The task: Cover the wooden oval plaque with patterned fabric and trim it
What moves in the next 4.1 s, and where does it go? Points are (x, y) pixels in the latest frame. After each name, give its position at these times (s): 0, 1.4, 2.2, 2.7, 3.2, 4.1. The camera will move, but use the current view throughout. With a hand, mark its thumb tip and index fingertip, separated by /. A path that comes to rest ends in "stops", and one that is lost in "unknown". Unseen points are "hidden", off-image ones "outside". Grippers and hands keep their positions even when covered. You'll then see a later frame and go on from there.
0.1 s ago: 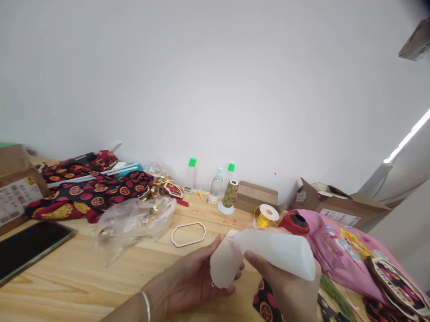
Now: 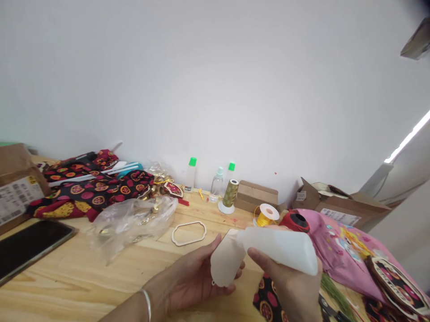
wooden oval plaque: (227, 259) (222, 256) (222, 253) (227, 257) (221, 246) (225, 257)
white glue bottle: (279, 248) hidden hidden (286, 242) stops
left hand: (217, 232)/(242, 248) (216, 231)/(240, 246) (214, 230)/(240, 243) (217, 232)/(242, 248) (211, 225)/(235, 238) (218, 232)/(238, 244)

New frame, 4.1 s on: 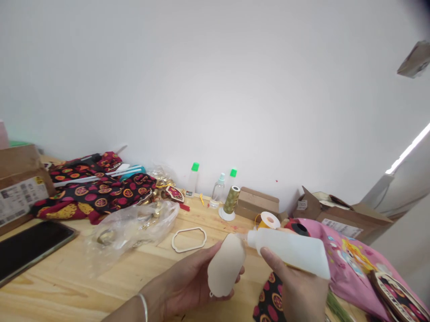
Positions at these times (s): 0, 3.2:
wooden oval plaque: (226, 266) (221, 249)
left hand: (220, 239)/(239, 252) (214, 229)/(234, 240)

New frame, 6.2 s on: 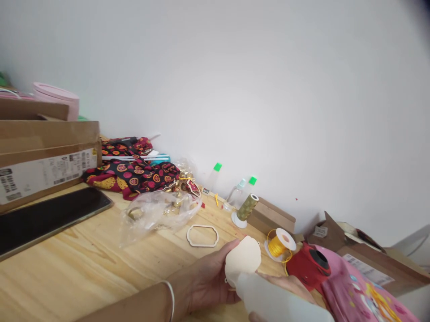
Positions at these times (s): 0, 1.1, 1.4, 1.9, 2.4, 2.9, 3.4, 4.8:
wooden oval plaque: (243, 260) (243, 269) (248, 276) (251, 278) (251, 280) (252, 277) (251, 273) (245, 255)
white glue bottle: hidden hidden hidden hidden (328, 299) (334, 300) (337, 297) (316, 279)
left hand: (237, 238)/(252, 259) (242, 245)/(255, 264) (244, 248)/(260, 269) (247, 251)/(263, 270) (246, 251)/(262, 273) (246, 251)/(263, 272) (245, 248)/(260, 268) (237, 234)/(253, 247)

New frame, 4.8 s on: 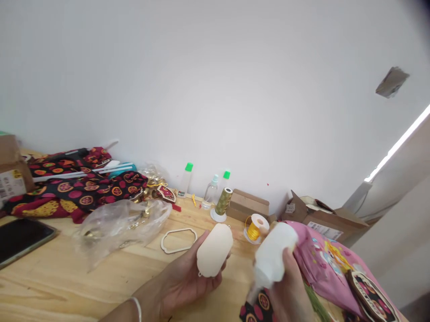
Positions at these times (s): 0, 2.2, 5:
wooden oval plaque: (214, 250) (193, 299) (193, 299)
white glue bottle: (274, 255) (246, 244) (246, 244)
small black patterned fabric piece: (259, 307) outside hidden
right hand: (276, 250)/(265, 246) outside unknown

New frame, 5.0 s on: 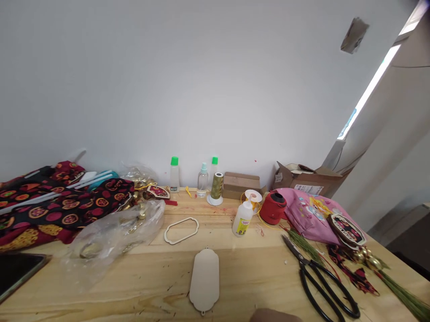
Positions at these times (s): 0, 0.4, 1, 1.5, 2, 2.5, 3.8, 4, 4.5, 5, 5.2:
small black patterned fabric piece: hidden (207, 305) (206, 283) (206, 279) (209, 280) (210, 284) (207, 284) (206, 280) (204, 275) (200, 260) (201, 254)

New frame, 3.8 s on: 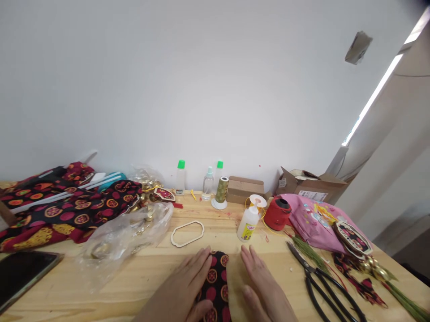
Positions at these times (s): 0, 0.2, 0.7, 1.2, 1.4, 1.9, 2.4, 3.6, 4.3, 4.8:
small black patterned fabric piece: (214, 288) (213, 285) (211, 280) (208, 263) (210, 258) (224, 240) (214, 242) (214, 245) (215, 247) (215, 250)
left hand: (206, 298)/(216, 257) (199, 280)/(207, 245) (200, 304)/(201, 249) (213, 249)/(212, 241) (217, 243)/(215, 239) (223, 221)/(221, 221) (220, 226)/(219, 226) (220, 226)/(219, 223) stops
right hand: (238, 288)/(235, 253) (229, 286)/(223, 248) (220, 281)/(213, 241) (213, 243)/(216, 217) (218, 228)/(219, 214) (230, 215)/(228, 205) (216, 234)/(216, 237) (218, 230)/(212, 235) (219, 231)/(213, 236) (219, 229)/(213, 239)

